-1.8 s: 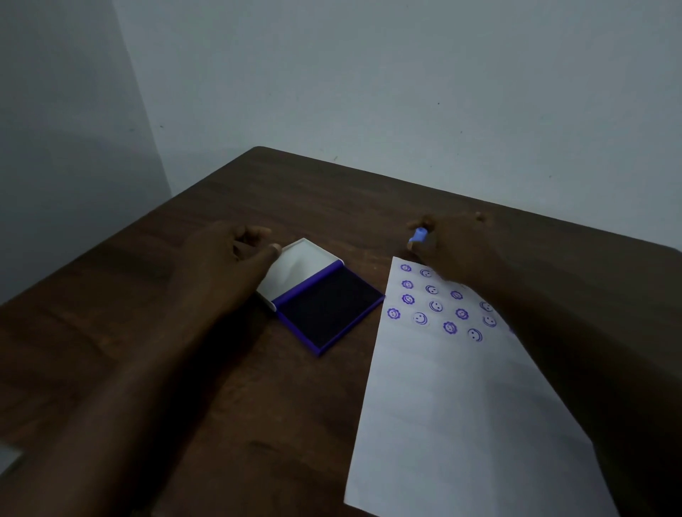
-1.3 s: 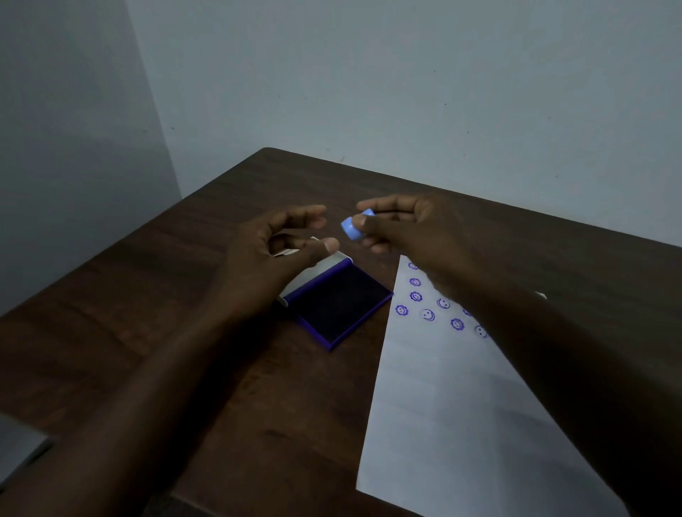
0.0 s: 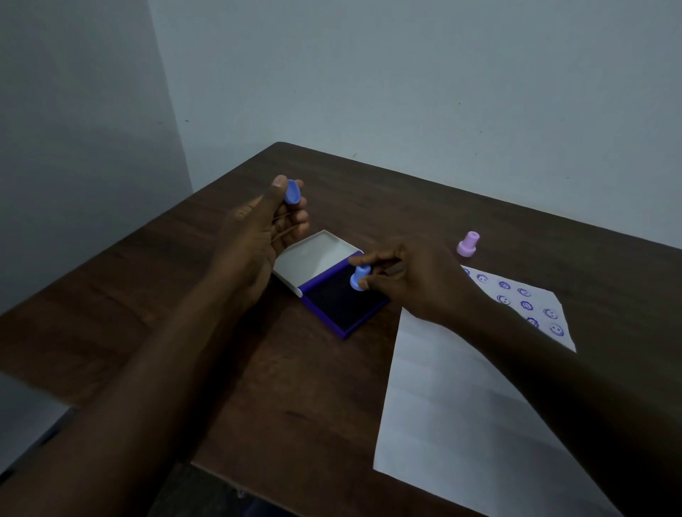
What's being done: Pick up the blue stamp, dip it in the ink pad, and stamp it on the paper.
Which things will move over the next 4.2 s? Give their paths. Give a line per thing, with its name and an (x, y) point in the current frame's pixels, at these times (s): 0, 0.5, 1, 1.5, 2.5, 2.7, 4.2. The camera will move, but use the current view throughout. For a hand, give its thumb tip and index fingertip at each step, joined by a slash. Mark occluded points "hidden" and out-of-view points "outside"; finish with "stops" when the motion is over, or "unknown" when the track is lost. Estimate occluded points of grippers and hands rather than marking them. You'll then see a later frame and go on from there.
blue stamp: (360, 277) (356, 277) (355, 278) (462, 237) (533, 325) (532, 326) (525, 328)
blue stamp cap: (292, 193) (295, 193) (296, 196) (309, 201) (399, 253) (400, 255) (417, 258)
left hand: (284, 179)/(300, 186) (287, 180)/(302, 187) (291, 184)/(305, 189) (302, 189)/(322, 199) (391, 247)/(398, 250) (392, 247)/(399, 248) (412, 249)/(427, 251)
right hand: (363, 279)/(354, 258) (355, 281)/(346, 260) (356, 280)/(345, 259) (463, 242)/(464, 218) (527, 328)/(530, 306) (524, 330)/(528, 305) (520, 327)/(520, 309)

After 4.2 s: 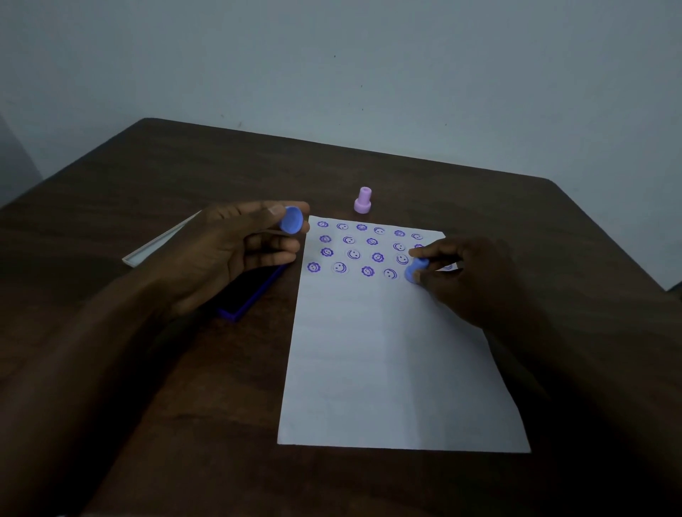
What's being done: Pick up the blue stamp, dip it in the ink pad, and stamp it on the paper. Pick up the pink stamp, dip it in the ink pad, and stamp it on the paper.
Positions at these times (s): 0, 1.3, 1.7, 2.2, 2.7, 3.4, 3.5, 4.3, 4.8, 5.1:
blue stamp: (416, 270) (325, 229) (326, 236) (334, 183) (318, 195) stops
blue stamp cap: (291, 221) (304, 231) (305, 235) (324, 187) (317, 204) (319, 209) stops
pink stamp: (363, 199) (363, 199) (363, 199) (363, 199) (363, 199) (363, 199) (363, 199) (325, 162) (274, 189) (269, 221)
pink stamp cap: (361, 209) (361, 209) (361, 209) (361, 209) (361, 209) (361, 209) (361, 209) (318, 165) (261, 190) (192, 155)
left hand: (280, 211)/(305, 212) (299, 250)/(310, 215) (302, 253)/(316, 223) (252, 202)/(252, 183) (210, 183)/(218, 172) (212, 184)/(221, 174) (213, 181)/(223, 172) (241, 187)/(244, 172) (257, 202)/(256, 178) (190, 159)/(192, 149)
right hand: (412, 270)/(410, 254) (339, 244)/(333, 215) (335, 247)/(333, 222) (346, 185)/(341, 169) (325, 191)/(316, 179) (338, 183)/(328, 163) (355, 158)/(348, 146) (334, 154)/(330, 160) (285, 193)/(274, 181) (266, 221)/(263, 202)

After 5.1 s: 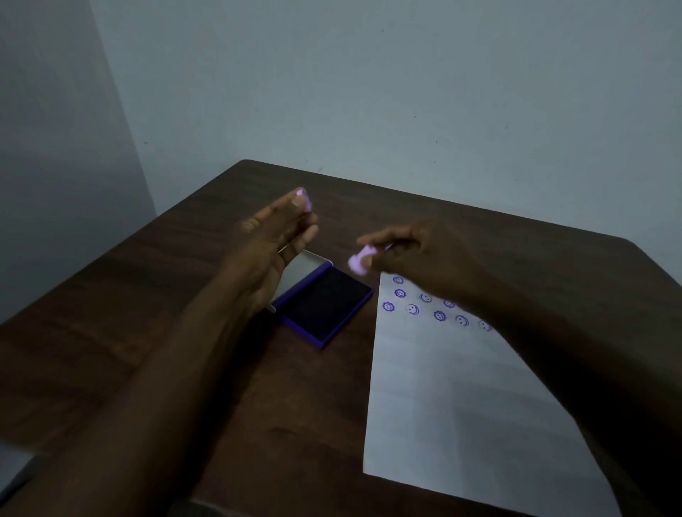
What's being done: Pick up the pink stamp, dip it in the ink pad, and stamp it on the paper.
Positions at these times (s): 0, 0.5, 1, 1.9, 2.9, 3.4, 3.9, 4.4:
pink stamp: (362, 260) (330, 296) (330, 295) (335, 284) (517, 321) stops
pink stamp cap: (304, 199) (298, 205) (286, 197) (292, 198) (341, 226) stops
left hand: (305, 204)/(307, 195) (289, 204)/(307, 196) (278, 196)/(300, 189) (283, 197)/(303, 189) (331, 222)/(357, 217) (336, 224)/(362, 221) (326, 221)/(351, 219) (331, 220)/(354, 219)
right hand: (361, 260)/(357, 243) (328, 297)/(326, 286) (327, 297)/(323, 283) (333, 285)/(331, 274) (507, 320)/(508, 299) (505, 325)/(505, 305) stops

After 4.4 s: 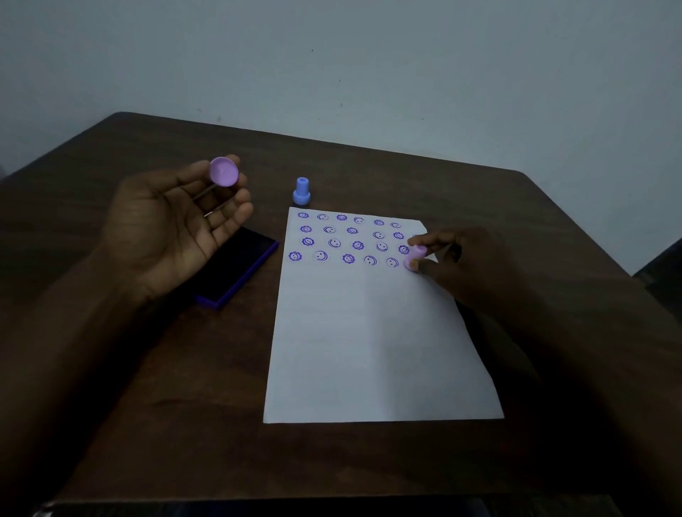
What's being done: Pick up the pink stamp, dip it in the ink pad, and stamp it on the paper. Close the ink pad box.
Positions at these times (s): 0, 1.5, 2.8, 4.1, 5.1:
pink stamp: (415, 257) (292, 198) (336, 183) hidden (318, 189)
pink stamp cap: (224, 172) (270, 200) (332, 192) hidden (317, 201)
purple ink pad box with white lid: (229, 267) (229, 267) (229, 267) (229, 267) (198, 246)
left hand: (204, 167)/(238, 167) (266, 219)/(278, 184) (199, 180)/(201, 166) (153, 190)/(148, 179) (134, 192)/(135, 162)
right hand: (409, 259)/(409, 242) (305, 211)/(298, 182) (334, 188)/(339, 172) (240, 258)/(279, 181) (185, 300)/(231, 188)

